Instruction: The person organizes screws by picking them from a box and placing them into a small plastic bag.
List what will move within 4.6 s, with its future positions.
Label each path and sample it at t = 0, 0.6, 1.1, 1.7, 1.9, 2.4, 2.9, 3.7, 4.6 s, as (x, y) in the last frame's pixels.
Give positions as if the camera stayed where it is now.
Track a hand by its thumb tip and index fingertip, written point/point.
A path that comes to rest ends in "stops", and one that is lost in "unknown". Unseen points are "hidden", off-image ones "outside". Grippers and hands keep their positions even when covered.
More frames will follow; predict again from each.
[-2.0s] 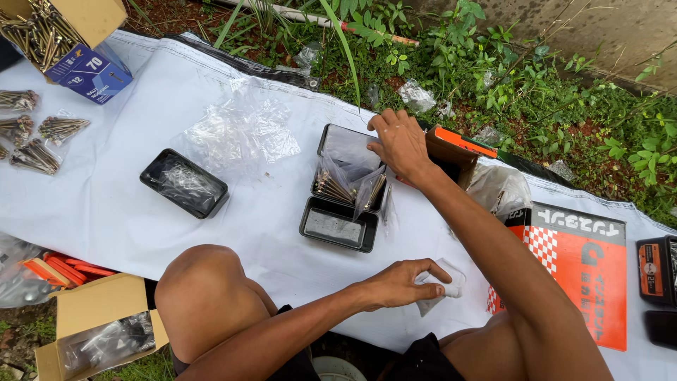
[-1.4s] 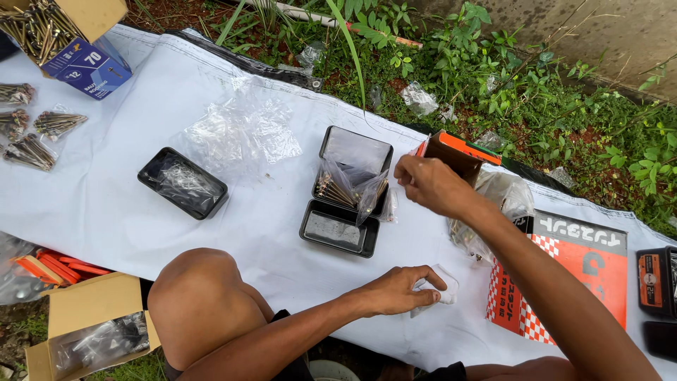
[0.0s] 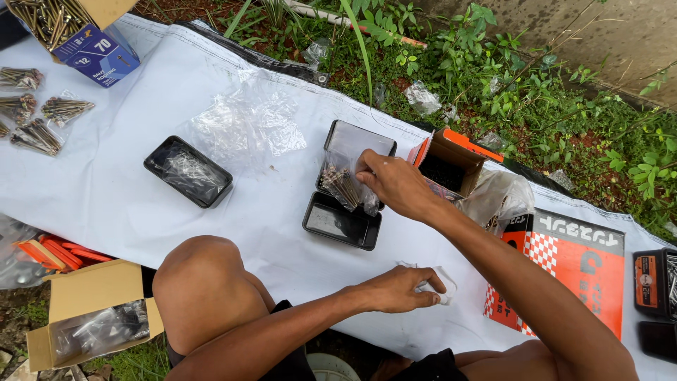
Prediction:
small clear plastic bag with white cloth: (432, 284) (432, 283) (432, 283) (433, 285) (434, 285) (438, 285) (437, 282) (436, 278) (433, 216)
clear bag of brass screws: (350, 182) (341, 180) (334, 176) (336, 178) (335, 176) (356, 180) stops
left hand: (437, 299)/(440, 294) (437, 297)/(440, 293) (436, 298)/(439, 292) (437, 299)/(440, 295) (436, 299)/(439, 295) (437, 300)/(441, 294) (438, 297)/(440, 291) (436, 277)/(443, 273) (424, 209)/(423, 212)
right hand: (360, 173)/(365, 173) (356, 163)/(340, 155) (343, 221)/(334, 190) (347, 214)/(346, 196) (350, 229)/(344, 196) (384, 126)/(384, 118) (370, 147)/(374, 132) (394, 122)/(397, 119) (449, 219)/(462, 186)

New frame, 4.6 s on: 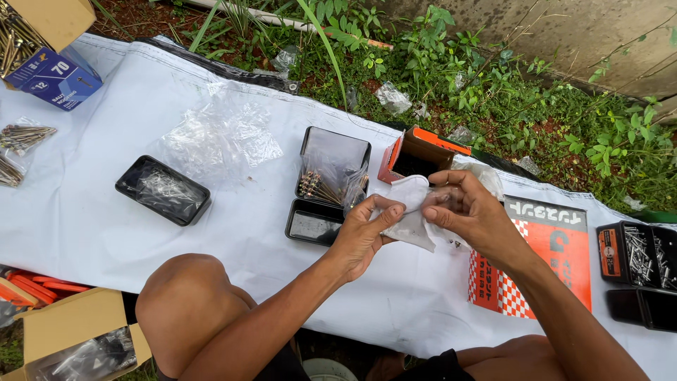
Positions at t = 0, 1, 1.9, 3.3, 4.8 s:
left hand: (399, 206)/(399, 210) (383, 196)/(383, 199) (388, 207)/(387, 208) (394, 215)/(392, 218) (395, 218)/(389, 219)
right hand: (423, 214)/(432, 181) (480, 192)/(481, 195) (456, 216)/(454, 208) (453, 217)/(456, 202) (492, 217)/(483, 216)

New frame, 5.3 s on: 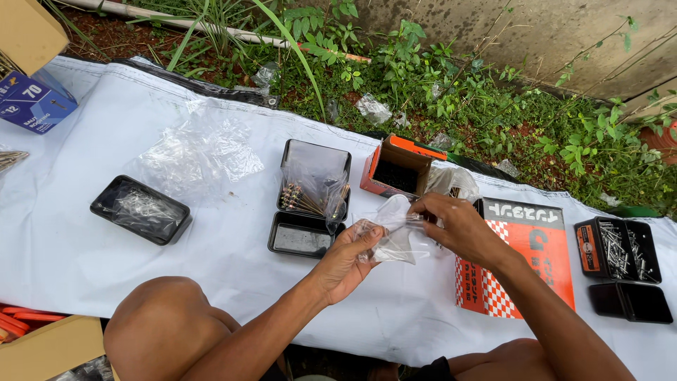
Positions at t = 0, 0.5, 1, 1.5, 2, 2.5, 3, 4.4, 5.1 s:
small clear plastic bag with white cloth: (391, 230) (390, 218) (396, 219) (402, 228) (406, 233) (401, 229) (406, 238) stops
few long brass screws: (417, 219) (417, 211) (447, 201) (427, 211) (420, 234) (408, 219) (378, 254) (376, 244) (379, 249)
left hand: (379, 229)/(379, 232) (372, 219)/(374, 222) (376, 219)/(371, 222) (378, 220)/(387, 219) (383, 223)/(395, 215) (381, 221)/(390, 208) (390, 230)/(397, 218) (381, 226)/(395, 223) (389, 235)/(400, 228)
right hand: (420, 223)/(411, 213) (420, 208)/(421, 197) (462, 200)/(473, 192) (438, 207)/(451, 195) (423, 209)/(435, 207) (413, 212)/(417, 201) (416, 221)/(417, 197) (433, 199)/(436, 195) (469, 201)/(490, 193)

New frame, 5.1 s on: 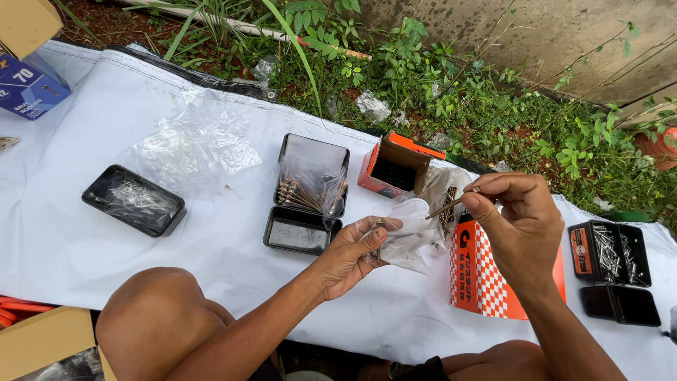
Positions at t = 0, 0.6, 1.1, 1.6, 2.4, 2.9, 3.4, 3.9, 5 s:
small clear plastic bag with white cloth: (406, 235) (406, 238) (401, 230) (401, 223) (394, 222) (394, 223) (395, 224) (391, 217) (401, 234)
few long brass screws: (374, 246) (381, 238) (383, 236) (373, 228) (369, 234) (367, 236) (369, 237) (368, 231) (372, 244)
few long brass screws: hidden hidden hidden hidden hidden hidden hidden (451, 213) (401, 242)
left hand: (385, 232)/(396, 226) (380, 224)/(395, 219) (390, 237)/(397, 225) (380, 223)/(389, 213) (368, 214)/(383, 206) (365, 208)/(383, 202) (367, 208)/(386, 203) (363, 203)/(382, 199) (372, 218)/(394, 219)
right hand: (466, 199)/(487, 192) (429, 201)/(408, 197) (414, 223)/(416, 218) (422, 220)/(421, 206) (439, 231)/(437, 219) (438, 216)/(443, 220) (440, 225)/(444, 221) (465, 210)/(459, 211) (415, 232)/(419, 226)

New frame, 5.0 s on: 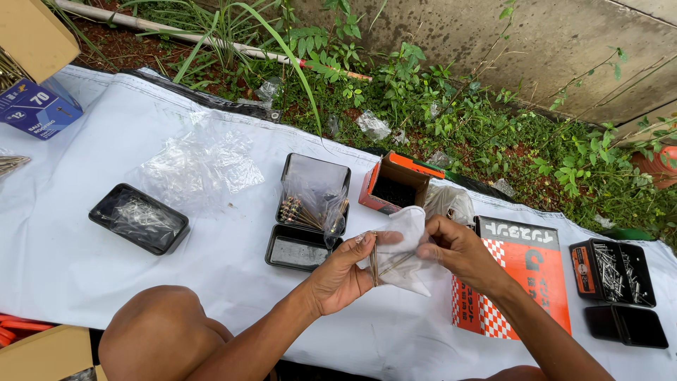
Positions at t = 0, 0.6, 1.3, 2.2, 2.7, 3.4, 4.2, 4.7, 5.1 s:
small clear plastic bag with white cloth: (402, 251) (406, 245) (409, 240) (407, 241) (408, 247) (406, 240) (404, 238) (406, 237) (404, 246)
few long brass screws: (402, 259) (457, 201) (466, 233) (434, 240) (423, 253) (411, 249) (386, 254) stops
left hand: (373, 235)/(395, 236) (370, 228)/(391, 230) (374, 230)/(395, 228) (374, 228)/(392, 223) (378, 233)/(394, 224) (374, 227)/(391, 218) (374, 228)/(392, 217) (384, 241)/(396, 222) (388, 244)/(391, 232)
right hand: (416, 249)/(420, 243) (479, 200)/(489, 198) (496, 227)/(514, 220) (454, 228)/(463, 222) (437, 228)/(443, 229) (431, 220)/(432, 223) (409, 250)/(416, 203) (413, 251)/(407, 204) (421, 237)/(416, 196)

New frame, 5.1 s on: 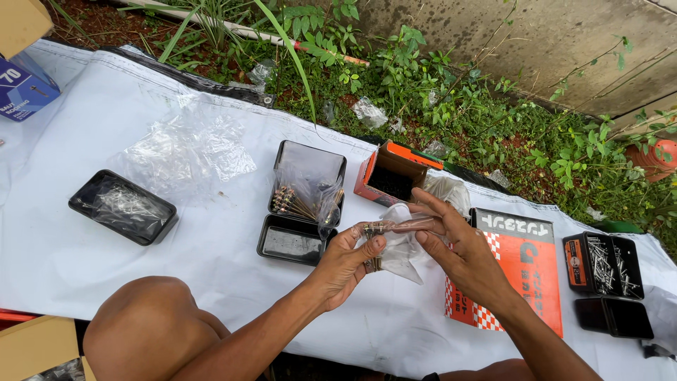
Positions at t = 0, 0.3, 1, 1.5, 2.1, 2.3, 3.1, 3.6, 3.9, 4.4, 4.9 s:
small clear plastic bag with white cloth: (400, 241) (398, 239) (394, 240) (390, 235) (391, 235) (389, 232) (393, 241) (399, 241) (394, 236) (387, 233) (399, 244)
few long brass screws: (373, 247) (369, 248) (364, 246) (361, 246) (361, 243) (362, 242) (368, 245) (370, 245) (367, 241) (359, 239) (365, 246)
few long brass screws: (377, 249) (373, 250) (367, 248) (364, 248) (365, 245) (365, 244) (371, 248) (372, 247) (369, 243) (362, 242) (368, 248)
few long brass screws: hidden hidden hidden hidden hidden (444, 222) (400, 257) (396, 248) (395, 237) (444, 205) (456, 197)
left hand: (384, 238)/(387, 226) (384, 242)/(386, 228) (372, 235)/(382, 224) (369, 232)/(379, 220) (368, 230)/(378, 218) (366, 223)/(378, 214) (365, 223)/(385, 220) (367, 224)/(387, 223) (364, 218)/(382, 217) (356, 218)/(375, 217) (364, 224)/(382, 220)
right hand: (419, 233)/(414, 190) (424, 233)/(428, 187) (439, 228)/(442, 233) (434, 239)/(431, 204) (438, 223)/(445, 229) (448, 223)/(447, 222) (409, 236)/(412, 233) (420, 233)/(424, 226) (418, 232)/(415, 221) (465, 191)/(457, 194) (477, 188)/(472, 181)

